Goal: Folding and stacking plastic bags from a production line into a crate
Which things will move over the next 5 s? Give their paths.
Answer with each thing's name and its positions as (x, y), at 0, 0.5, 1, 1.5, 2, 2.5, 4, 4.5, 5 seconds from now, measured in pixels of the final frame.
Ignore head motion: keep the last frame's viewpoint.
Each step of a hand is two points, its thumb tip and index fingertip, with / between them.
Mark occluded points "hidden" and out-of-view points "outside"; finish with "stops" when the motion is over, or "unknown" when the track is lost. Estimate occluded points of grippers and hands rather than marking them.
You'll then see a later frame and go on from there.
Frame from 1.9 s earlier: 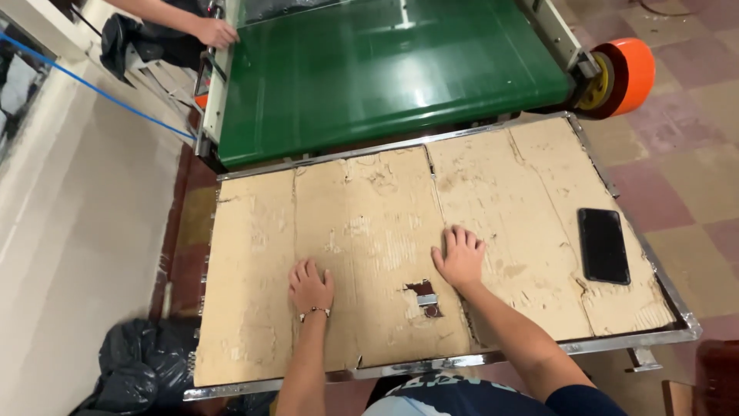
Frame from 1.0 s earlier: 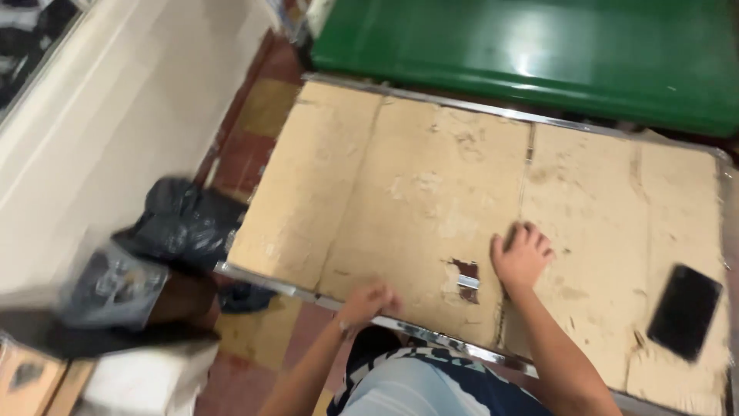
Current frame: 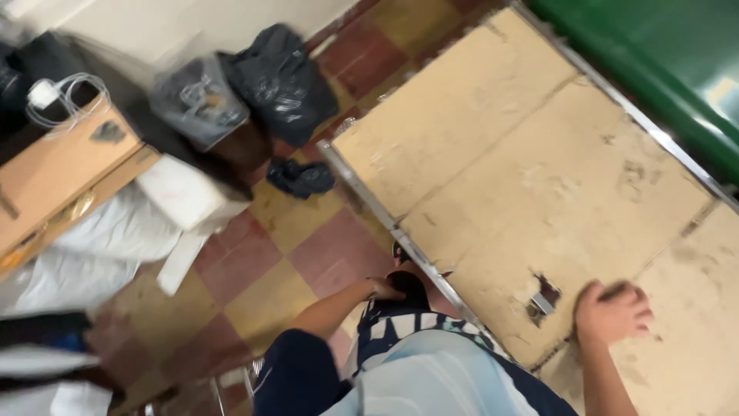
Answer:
dark gray plastic bag: hidden hidden outside outside (660, 86) (634, 227) (559, 155) (548, 161) (531, 177)
left hand: (409, 297)/(402, 282) (566, 217)/(562, 221) (604, 107)/(603, 116) (577, 65)/(580, 82) (495, 147)/(489, 144) (403, 204)/(387, 206) (539, 195)/(551, 169) (521, 139)/(531, 136) (461, 120)/(463, 113)
right hand: (599, 283)/(619, 284) (622, 266)/(644, 266) outside/(729, 229) outside (552, 269)/(575, 262) (511, 323)/(512, 324) (622, 163)/(657, 150) (621, 145)/(635, 141) (529, 277)/(534, 264)

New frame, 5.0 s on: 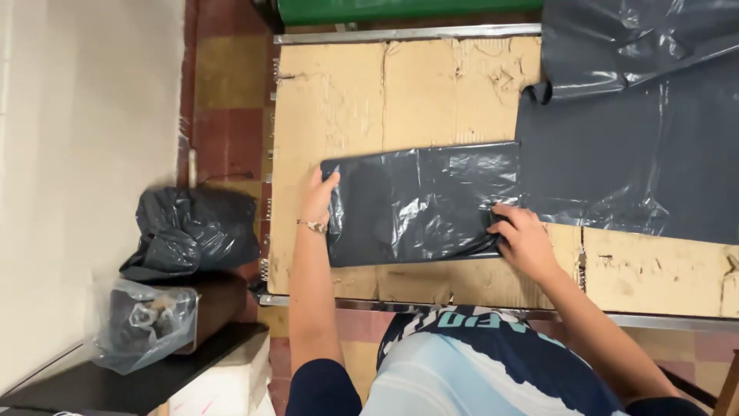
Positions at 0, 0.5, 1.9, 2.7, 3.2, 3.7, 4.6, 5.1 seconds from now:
dark gray plastic bag: (423, 203) (423, 213) (443, 215) (390, 227) stops
dark gray plastic bag: (635, 110) (635, 110) (635, 110) (668, 63) (664, 105) outside (569, 163) (576, 152)
left hand: (336, 168)/(332, 159) (436, 199)/(418, 170) (380, 203)/(377, 208) (548, 190)/(556, 164) (608, 240)/(624, 246) (549, 355)/(548, 279) (482, 113)/(465, 100) (601, 178)/(593, 147)
right hand: (501, 240)/(495, 230) (418, 194)/(428, 160) (476, 233)/(465, 238) (596, 249)/(588, 241) (609, 254)/(606, 242) outside (670, 96)/(687, 94) (651, 79)/(668, 71)

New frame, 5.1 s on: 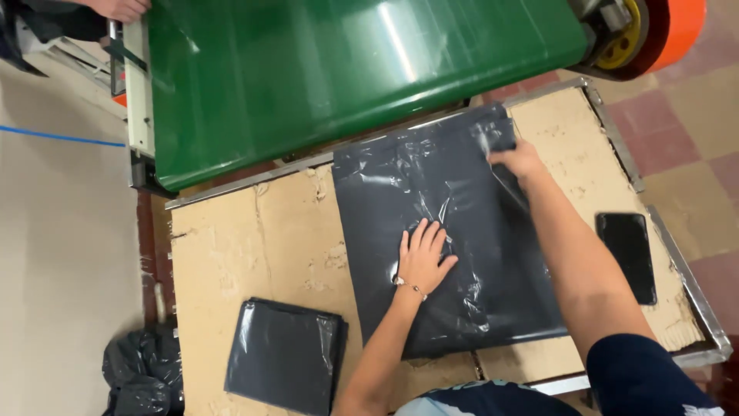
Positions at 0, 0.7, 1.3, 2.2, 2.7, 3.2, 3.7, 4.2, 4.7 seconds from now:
dark gray plastic bag: (445, 231) (449, 286) (458, 291) (495, 312) (514, 295) (518, 325) (278, 363) (269, 364) (281, 357)
left hand: (458, 258)/(444, 231) (344, 264)/(349, 254) (358, 337)/(363, 331) (482, 347)/(473, 341) (460, 270)/(445, 268) (474, 344)/(461, 334) (221, 361)/(212, 360) (267, 339)/(230, 325) (256, 318)/(248, 309)
right hand: (477, 159)/(493, 147) (542, 282)/(542, 271) (553, 315)/(544, 296) (488, 386)/(469, 373) (542, 341)/(541, 340) (540, 329)/(551, 325) (332, 355)/(331, 352) (302, 409)/(286, 375) outside/(287, 382)

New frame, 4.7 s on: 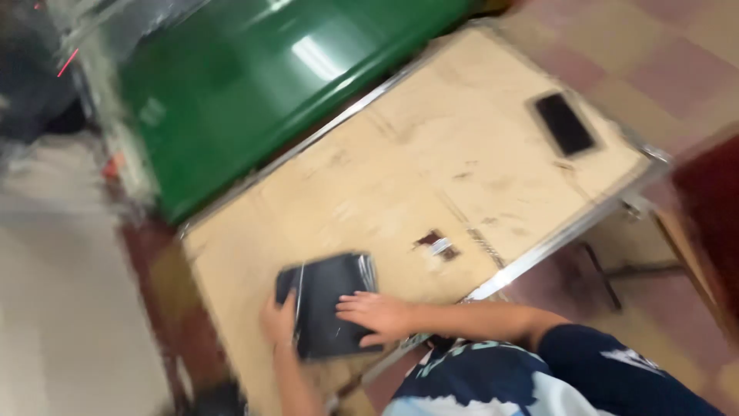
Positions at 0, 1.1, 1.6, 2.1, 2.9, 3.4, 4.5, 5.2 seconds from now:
dark gray plastic bag: (327, 305) outside outside outside hidden hidden hidden hidden
dark gray plastic bag: hidden hidden hidden hidden hidden hidden (186, 87) (247, 219)
left hand: (293, 290)/(283, 290) outside outside (728, 283)/(715, 257) (391, 339)/(389, 335) (324, 280)/(324, 274) (242, 197)/(249, 192) (281, 350)/(283, 339)
right hand: (358, 346)/(339, 316) outside outside outside (432, 220)/(439, 193) (429, 217)/(439, 193) (358, 95)/(362, 99) (359, 240)/(341, 202)

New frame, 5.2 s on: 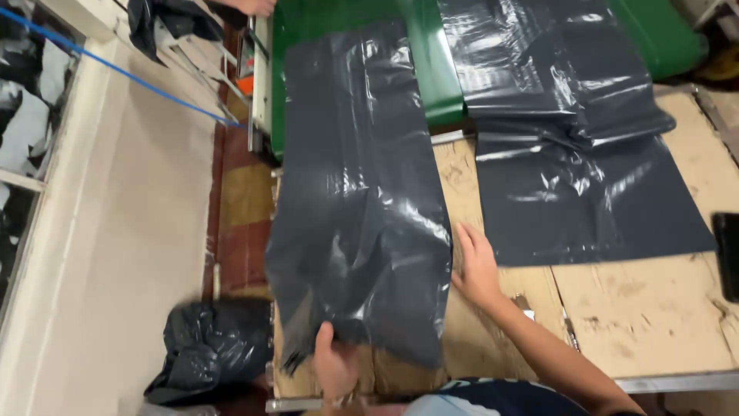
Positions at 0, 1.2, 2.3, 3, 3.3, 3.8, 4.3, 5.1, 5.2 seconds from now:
dark gray plastic bag: (358, 196) (390, 236) (390, 224) (399, 275) (397, 278) (404, 275) (419, 289) (421, 298) (421, 298)
dark gray plastic bag: (572, 127) (572, 127) (572, 127) (572, 127) (572, 127) (572, 127) (572, 127) (577, 152) (572, 134)
left hand: (331, 330)/(335, 319) (326, 327)/(328, 335) (367, 233)/(375, 222) (322, 267)/(305, 256) (411, 259)/(398, 234) (362, 342)/(361, 331) (352, 276)/(367, 279) (532, 265)/(521, 217) (525, 243)/(526, 216)
right hand: (455, 270)/(459, 226) (463, 232)/(466, 225) (414, 149)/(416, 141) (506, 281)/(490, 282) (382, 264)/(381, 236) (399, 331)/(393, 283) (464, 311)/(462, 313) (570, 297)/(572, 288) (590, 307)/(585, 296)

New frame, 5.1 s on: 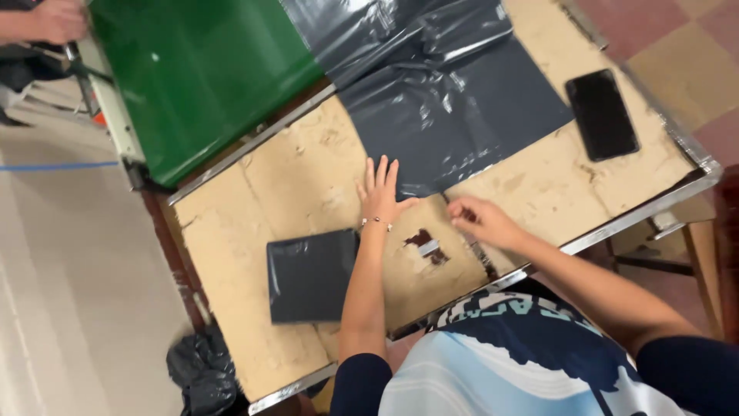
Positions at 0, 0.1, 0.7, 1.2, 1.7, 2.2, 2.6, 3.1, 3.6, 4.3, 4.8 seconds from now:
dark gray plastic bag: (433, 75) (429, 55) (510, 169) (440, 145) (432, 138) (441, 133) (453, 142) (459, 174) (462, 165) (461, 174) (506, 175)
left hand: (419, 203)/(396, 162) (414, 182)/(405, 157) (454, 306)/(475, 286) (288, 150)/(296, 141) (358, 149)/(342, 147) (468, 147)/(451, 123) (377, 139)/(401, 124) (367, 190)/(354, 184) (431, 162)/(409, 144) (451, 253)/(445, 257) (432, 169)/(440, 187)
right hand: (451, 222)/(451, 212) (470, 224)/(465, 215) (562, 160)/(555, 156) (539, 69)/(535, 63) (468, 53)/(485, 42) (456, 47)/(478, 36) (461, 71)/(459, 53) (556, 149)/(529, 147) (451, 142)/(438, 132) (469, 261)/(442, 221) (551, 211)/(546, 226)

